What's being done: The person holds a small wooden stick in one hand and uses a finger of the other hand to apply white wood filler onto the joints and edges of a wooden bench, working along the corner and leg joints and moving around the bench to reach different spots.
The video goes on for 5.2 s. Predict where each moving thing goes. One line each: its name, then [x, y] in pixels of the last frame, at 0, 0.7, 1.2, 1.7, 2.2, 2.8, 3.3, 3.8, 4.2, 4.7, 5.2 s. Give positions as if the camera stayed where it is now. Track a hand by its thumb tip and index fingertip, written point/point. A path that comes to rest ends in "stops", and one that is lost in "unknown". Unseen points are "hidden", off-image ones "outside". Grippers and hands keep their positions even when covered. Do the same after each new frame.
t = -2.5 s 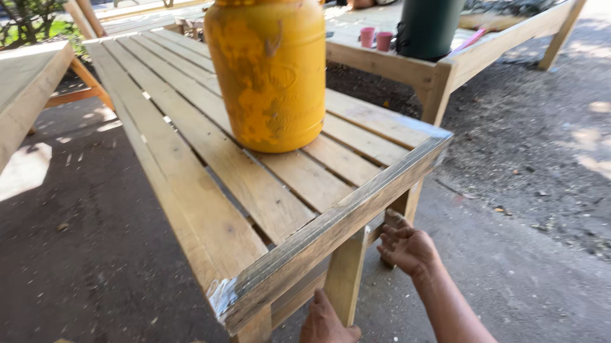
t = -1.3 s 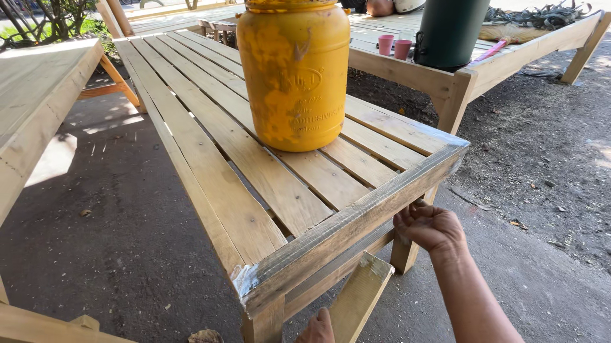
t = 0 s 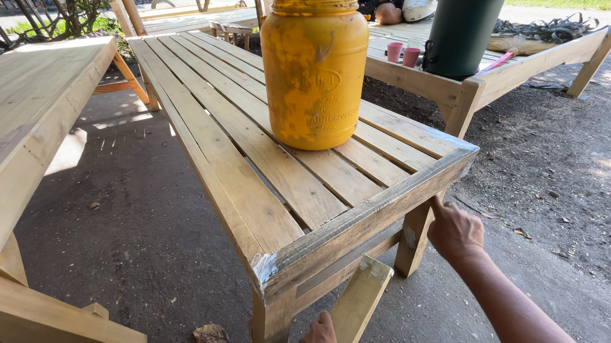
flat wooden stick with white filler on its tip: [352, 313] [359, 318] [348, 341] outside outside outside outside outside outside outside outside
left hand: [336, 320]/[322, 299] outside/[329, 309] outside/[322, 326] outside outside outside outside/[251, 339] outside/[229, 342] outside/[227, 337] outside/[221, 334] outside
right hand: [443, 216]/[428, 193] [435, 248]/[407, 223] [427, 303]/[406, 292] outside outside outside outside/[354, 301] [341, 320]/[363, 275] [338, 314]/[369, 267] [345, 312]/[373, 263] outside/[276, 324]

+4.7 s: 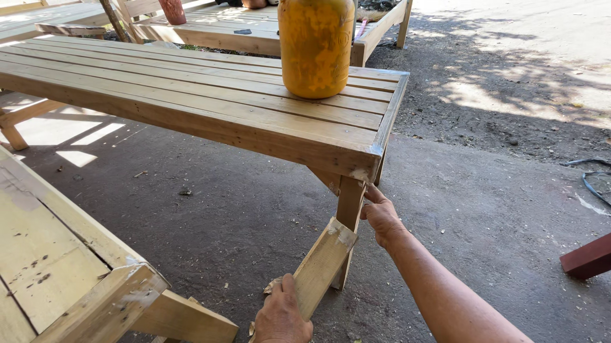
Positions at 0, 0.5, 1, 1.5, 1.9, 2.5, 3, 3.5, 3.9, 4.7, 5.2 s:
flat wooden stick with white filler on its tip: [312, 279] [314, 289] [311, 287] [315, 284] [306, 276] [293, 282] [294, 282] [297, 280] [295, 277] [304, 282] [302, 282]
left hand: [306, 323]/[286, 278] [301, 316]/[297, 279] [298, 317]/[296, 284] [301, 311]/[297, 280] [300, 307]/[290, 277] [289, 321]/[275, 285] [290, 323]/[275, 287] [294, 324]/[278, 289] [298, 315]/[278, 280] [306, 322]/[289, 290] [305, 322]/[286, 291]
right hand: [362, 214]/[363, 177] [362, 247]/[327, 242] [376, 240]/[339, 241] [375, 233]/[343, 231] [373, 228]/[352, 223] [351, 210]/[348, 176] [349, 208]/[344, 172] [345, 213]/[345, 176] [373, 231]/[342, 202] [373, 241]/[338, 227] [379, 252]/[347, 228]

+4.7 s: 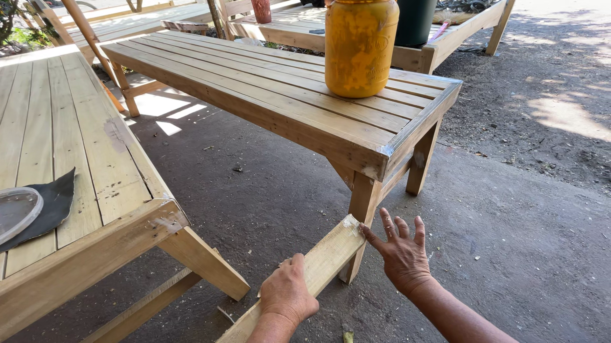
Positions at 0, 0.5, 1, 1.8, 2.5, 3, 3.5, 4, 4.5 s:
left hand: [307, 303]/[298, 270] [306, 302]/[296, 270] [305, 302]/[296, 270] [303, 301]/[290, 269] [301, 306]/[289, 275] [300, 306]/[288, 275] [296, 300]/[284, 270] [298, 297]/[286, 266] [296, 289]/[292, 258]
right hand: [392, 248]/[359, 225] [396, 260]/[368, 229] [384, 264]/[369, 229] [377, 219]/[380, 181] [378, 222]/[379, 185] [363, 217]/[377, 182] [367, 215]/[377, 177] [377, 218]/[379, 178] [382, 247]/[364, 226]

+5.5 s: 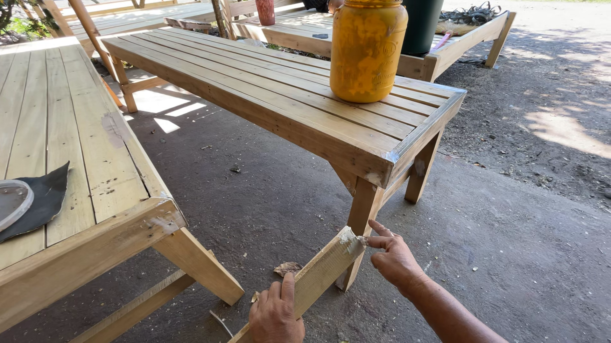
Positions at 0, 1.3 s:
right hand: [381, 266]/[355, 241] [384, 233]/[384, 246]

